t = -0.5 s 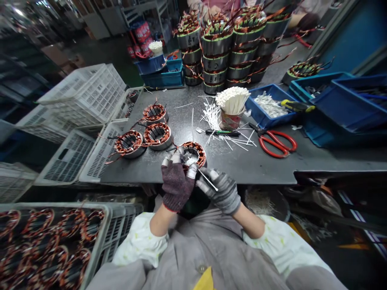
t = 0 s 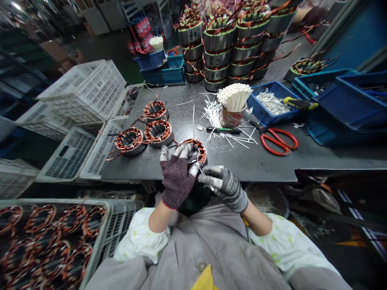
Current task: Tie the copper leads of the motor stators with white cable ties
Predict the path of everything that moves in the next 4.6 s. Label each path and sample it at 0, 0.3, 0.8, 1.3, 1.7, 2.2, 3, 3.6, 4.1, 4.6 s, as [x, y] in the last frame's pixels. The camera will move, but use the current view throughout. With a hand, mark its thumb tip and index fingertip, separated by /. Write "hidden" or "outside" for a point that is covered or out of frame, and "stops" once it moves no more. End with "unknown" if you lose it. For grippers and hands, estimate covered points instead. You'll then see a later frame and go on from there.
copper-wound motor stator: [193, 153] [191, 154] [191, 153] [191, 155] [189, 154] [200, 159] [200, 152] [199, 152] [196, 154] [196, 155]
red-handled scissors: [274, 139] [274, 139] [274, 139] [274, 139] [274, 139] [274, 139] [284, 140] [229, 167] [235, 160] [229, 172]
white cable tie: [202, 172] [204, 168] [203, 165] [207, 161] [198, 161] [206, 168] [201, 148] [197, 151] hidden hidden
left hand: [197, 162]/[194, 147] [197, 165]/[202, 159] [199, 168]/[203, 161] [201, 167]/[201, 162] [195, 167]/[196, 163] [207, 178]/[207, 176] [195, 163]/[196, 158] [196, 162]/[195, 161] [193, 164]/[195, 161] [191, 167]/[191, 158]
right hand: [206, 182]/[198, 183] [205, 168]/[206, 169] [203, 167]/[200, 166] [214, 155]/[212, 160] [204, 157]/[201, 163] [209, 156]/[206, 160] [272, 149]/[269, 142] [223, 172]/[227, 161] [227, 163]/[236, 156] [227, 176]/[231, 166]

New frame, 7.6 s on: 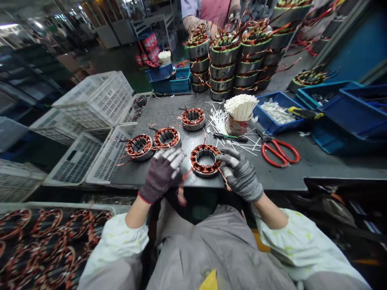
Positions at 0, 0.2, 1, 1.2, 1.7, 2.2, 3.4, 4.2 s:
left hand: [178, 168]/[183, 155] [198, 171]/[204, 161] [209, 176]/[211, 161] [208, 173]/[207, 158] [203, 170]/[209, 163] [207, 171]/[210, 163] [206, 168]/[205, 156] [209, 170]/[212, 162]
right hand: [225, 163]/[217, 156] [221, 173]/[214, 165] [207, 175]/[206, 172] [203, 177]/[210, 172] [258, 100]/[254, 106] unknown

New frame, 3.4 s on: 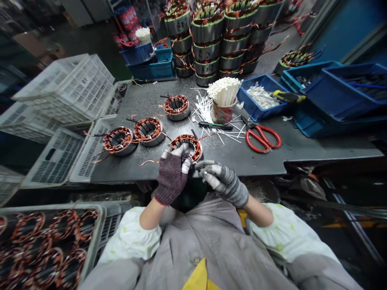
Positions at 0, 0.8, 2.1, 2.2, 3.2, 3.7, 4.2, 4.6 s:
copper-wound motor stator: [186, 151] [185, 150] [184, 150] [184, 151] [189, 158] [186, 153] [185, 150] [186, 149]
white cable tie: [195, 164] [195, 160] [195, 163] [196, 160] [191, 141] hidden hidden hidden
left hand: [188, 161]/[187, 148] [190, 162]/[194, 154] [192, 164]/[195, 157] [190, 165]/[192, 157] [191, 174]/[194, 170] [189, 168]/[193, 163] [187, 163]/[192, 159] [188, 162]/[191, 156]
right hand: [205, 176]/[200, 177] [194, 162]/[196, 162] [199, 164]/[201, 167] [196, 163]/[196, 166] [195, 155]/[194, 159] unknown

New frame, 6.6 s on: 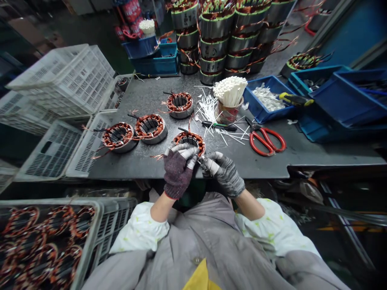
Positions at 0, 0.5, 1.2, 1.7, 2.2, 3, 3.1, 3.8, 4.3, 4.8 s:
left hand: [194, 156]/[195, 149] [195, 161]/[199, 154] [197, 164]/[202, 155] [198, 160]/[199, 153] [200, 166]/[201, 161] [188, 170]/[194, 165] [188, 168]/[194, 165] [194, 164]/[197, 158] [190, 166]/[197, 159] [194, 166]/[198, 159]
right hand: [203, 162]/[205, 164] [202, 158]/[205, 160] [199, 161]/[198, 162] [208, 159]/[206, 162] unknown

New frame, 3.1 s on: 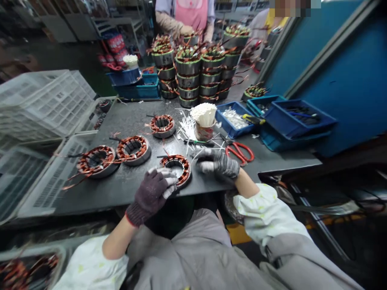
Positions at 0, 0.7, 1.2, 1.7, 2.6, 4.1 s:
white cable tie: hidden hidden [194, 187] [190, 189] [189, 189] [184, 182]
right hand: [200, 160]/[195, 155] [218, 113]/[219, 113] [209, 209]/[205, 215] [201, 206]/[194, 208] [199, 201]/[191, 203] [188, 180]/[189, 183]

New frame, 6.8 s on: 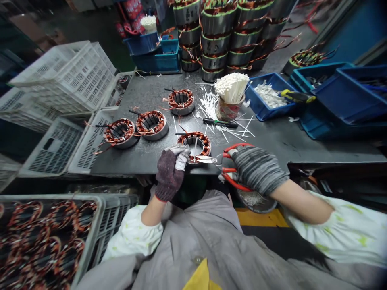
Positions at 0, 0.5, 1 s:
red-handled scissors: hidden [227, 166] [236, 153]
left hand: [182, 156]/[186, 151] [186, 159]/[190, 154] [193, 165]/[191, 155]

